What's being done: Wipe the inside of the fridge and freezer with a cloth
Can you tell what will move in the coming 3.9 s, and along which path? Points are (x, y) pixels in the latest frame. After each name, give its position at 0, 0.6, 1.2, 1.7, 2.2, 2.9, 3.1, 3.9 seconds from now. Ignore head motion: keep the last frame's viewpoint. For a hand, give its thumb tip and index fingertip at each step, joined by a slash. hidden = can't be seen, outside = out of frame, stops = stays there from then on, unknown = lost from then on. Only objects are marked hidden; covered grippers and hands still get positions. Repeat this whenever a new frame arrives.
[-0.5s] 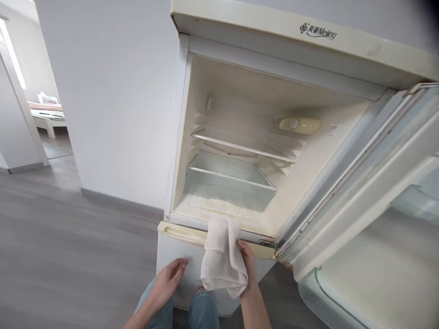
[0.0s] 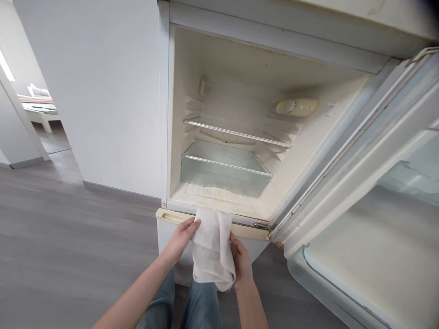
white cleaning cloth: (213, 249) (193, 256) (207, 266) (214, 251) (216, 251) (202, 254) (206, 247) (220, 256)
left hand: (201, 220)/(207, 221) (205, 213)/(206, 220) (207, 241)/(217, 240) (202, 289)/(223, 269) (196, 271)/(198, 245) (190, 213)/(193, 221) (186, 210)/(194, 217) (182, 223)/(190, 222)
right hand: (229, 236)/(222, 228) (218, 264)/(214, 234) (218, 248)/(210, 247) (230, 246)/(219, 242) (228, 250)/(224, 241) (230, 244)/(227, 241) (241, 241)/(234, 233) (262, 272)/(245, 250)

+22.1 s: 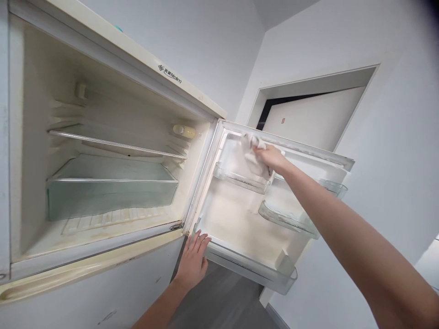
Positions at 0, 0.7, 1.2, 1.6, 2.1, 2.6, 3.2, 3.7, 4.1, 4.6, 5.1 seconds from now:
white cleaning cloth: (253, 157) (221, 152) (246, 158) (233, 169) (236, 167) (236, 180) (228, 173) (234, 190) (247, 207) (317, 162) (362, 135)
left hand: (200, 256)/(212, 239) (199, 256)/(211, 239) (200, 256)/(211, 239) (197, 254)/(210, 239) (200, 254)/(211, 239) (199, 252)/(210, 239) (200, 253)/(209, 240) (198, 253)/(207, 240) (197, 252)/(205, 240) stops
right hand: (253, 147)/(250, 149) (217, 161)/(224, 151) (238, 160)/(239, 162) (233, 169)/(235, 177) (233, 164)/(232, 166) (249, 189)/(230, 178) (234, 192)/(217, 183) (239, 200)/(229, 192) (247, 217)/(243, 220) (343, 158)/(340, 143) (410, 102)/(403, 110)

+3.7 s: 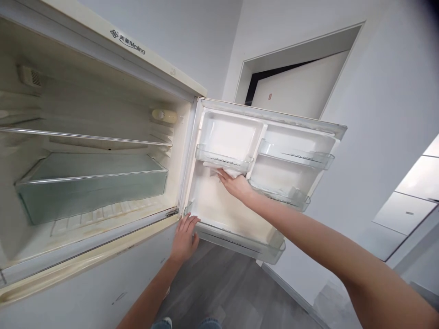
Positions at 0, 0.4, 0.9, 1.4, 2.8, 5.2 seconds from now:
white cleaning cloth: (221, 171) (235, 186) (294, 132) (336, 101) (268, 302) (249, 321)
left hand: (193, 233)/(201, 220) (192, 232)/(198, 220) (192, 232)/(197, 221) (191, 232)/(196, 221) (258, 317)/(256, 305) (246, 325)/(242, 304)
right hand: (226, 180)/(216, 174) (234, 195)/(231, 197) (316, 125)/(314, 110) (380, 58)/(375, 70) (271, 308)/(269, 289) outside/(260, 322)

